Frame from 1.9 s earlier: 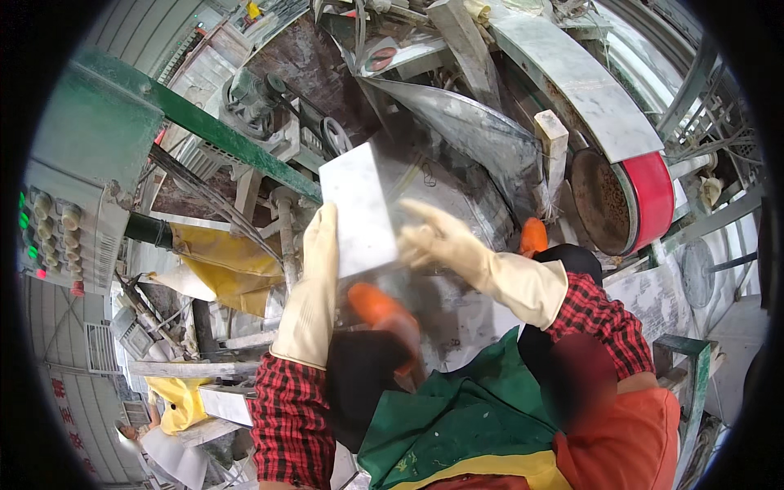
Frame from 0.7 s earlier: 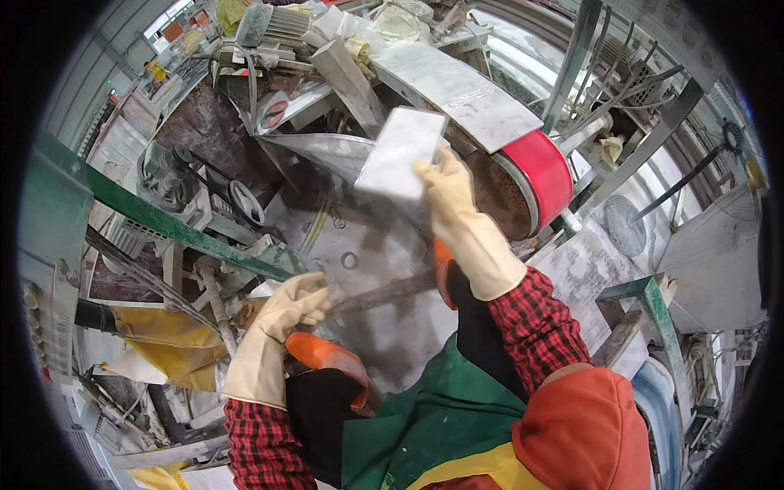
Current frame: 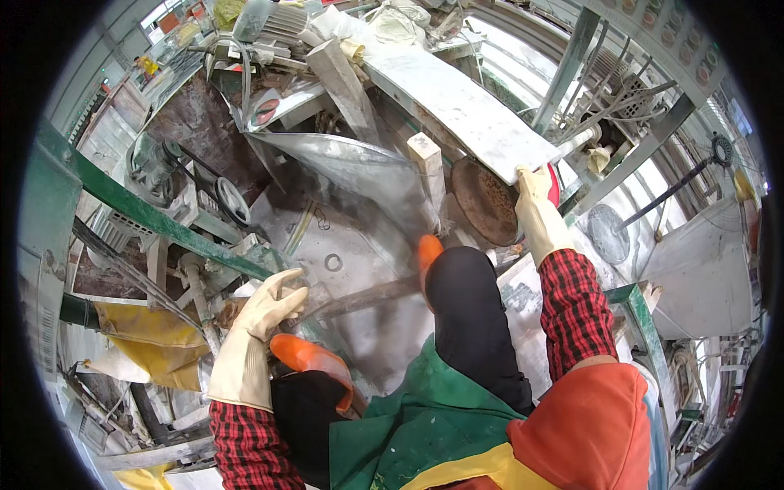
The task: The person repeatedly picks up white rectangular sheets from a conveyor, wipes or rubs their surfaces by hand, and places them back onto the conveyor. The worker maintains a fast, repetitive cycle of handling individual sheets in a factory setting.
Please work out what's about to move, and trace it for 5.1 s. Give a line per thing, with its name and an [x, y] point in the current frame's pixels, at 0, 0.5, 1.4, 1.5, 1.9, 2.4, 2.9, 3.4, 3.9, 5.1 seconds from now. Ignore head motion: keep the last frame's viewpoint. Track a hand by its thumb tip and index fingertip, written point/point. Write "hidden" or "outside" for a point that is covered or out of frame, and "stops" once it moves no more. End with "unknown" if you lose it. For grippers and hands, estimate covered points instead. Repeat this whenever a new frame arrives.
white rectangular marble tile: [519, 157] [514, 152] [505, 144] stops
white rectangular marble tile: hidden hidden [195, 487] [198, 484] [199, 488] [171, 363] [303, 238] [300, 255] [281, 254] [293, 268]
left hand: [306, 290]/[301, 273] [301, 292]/[296, 273] [216, 463]/[203, 475] [216, 463]/[204, 472] [211, 468]/[202, 467] [188, 393]/[161, 367] [320, 267]/[286, 220] [285, 251]/[298, 246] [264, 250]/[275, 246] [254, 246]/[258, 234]
right hand: [519, 164]/[530, 154] [512, 167]/[517, 168] [333, 259]/[331, 258] [337, 261]/[333, 257] [332, 267]/[322, 260] [308, 268]/[297, 255] [312, 233]/[310, 199] [319, 201]/[314, 187] [307, 270]/[304, 232] [323, 265]/[300, 243]

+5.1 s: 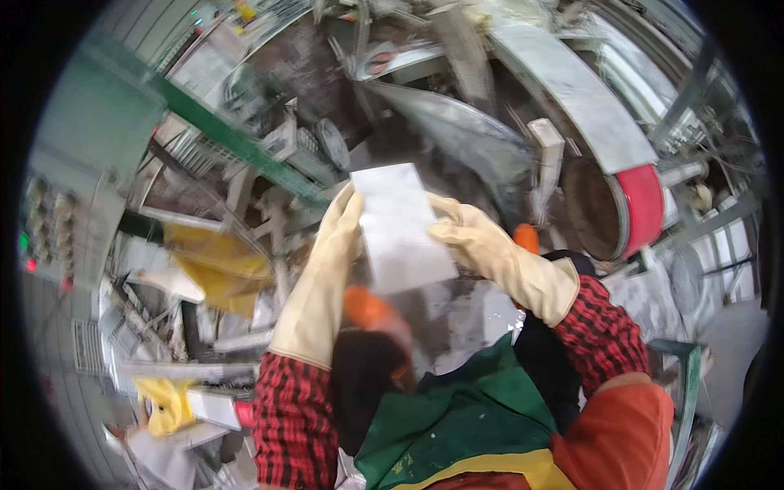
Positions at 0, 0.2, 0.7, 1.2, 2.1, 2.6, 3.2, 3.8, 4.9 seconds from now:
white rectangular marble tile: [401, 227] [450, 178] [635, 170] [641, 179] [647, 178] [646, 172] [634, 160] stops
white rectangular marble tile: hidden hidden hidden hidden hidden hidden [225, 408] [225, 410] [427, 192]
left hand: [360, 194]/[364, 182] [396, 221]/[398, 197] [373, 219]/[365, 193] [382, 221]/[376, 194] [396, 225]/[389, 195] [358, 204]/[352, 181] [256, 405]/[234, 391] [244, 394]/[250, 389] [436, 254]/[417, 194]
right hand: [433, 230]/[410, 202] [457, 188]/[447, 162] [632, 181]/[644, 169] [640, 191]/[649, 181] [647, 184]/[656, 179] [615, 157]/[627, 145] [448, 211]/[445, 210] [452, 211]/[440, 213] [420, 206]/[421, 187]

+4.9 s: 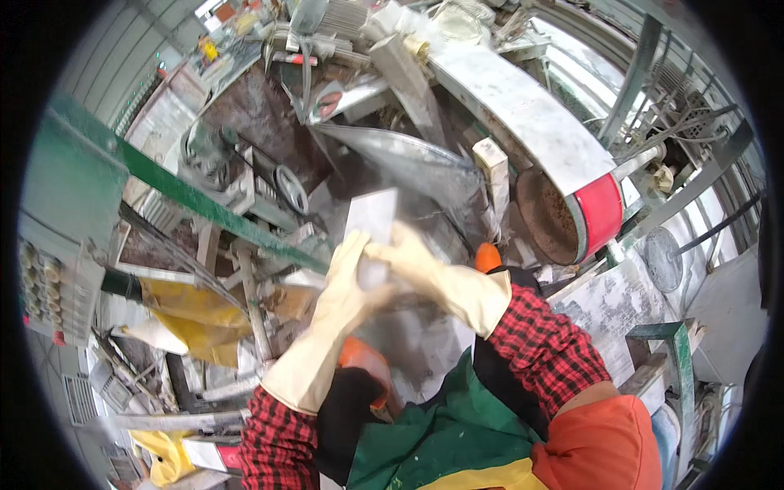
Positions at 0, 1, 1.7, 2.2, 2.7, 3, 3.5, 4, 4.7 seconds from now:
white rectangular marble tile: [371, 233] [354, 251] [358, 251] [352, 284] [424, 181] [562, 168] [590, 182] [587, 178] [594, 176]
left hand: [387, 291]/[362, 236] [332, 255]/[347, 254] [343, 262]/[357, 247] [290, 237]/[303, 236] [350, 273]/[345, 253] [321, 265]/[318, 244] [332, 266]/[329, 245] [338, 267]/[334, 246] [340, 259]/[337, 238]
right hand: [366, 247]/[366, 228] [375, 225]/[384, 199] [375, 244]/[366, 228] [363, 274]/[347, 257] [445, 184]/[444, 169] [568, 175]/[576, 161] [593, 195]/[601, 181] [589, 190]/[596, 178] [592, 178]/[604, 173]

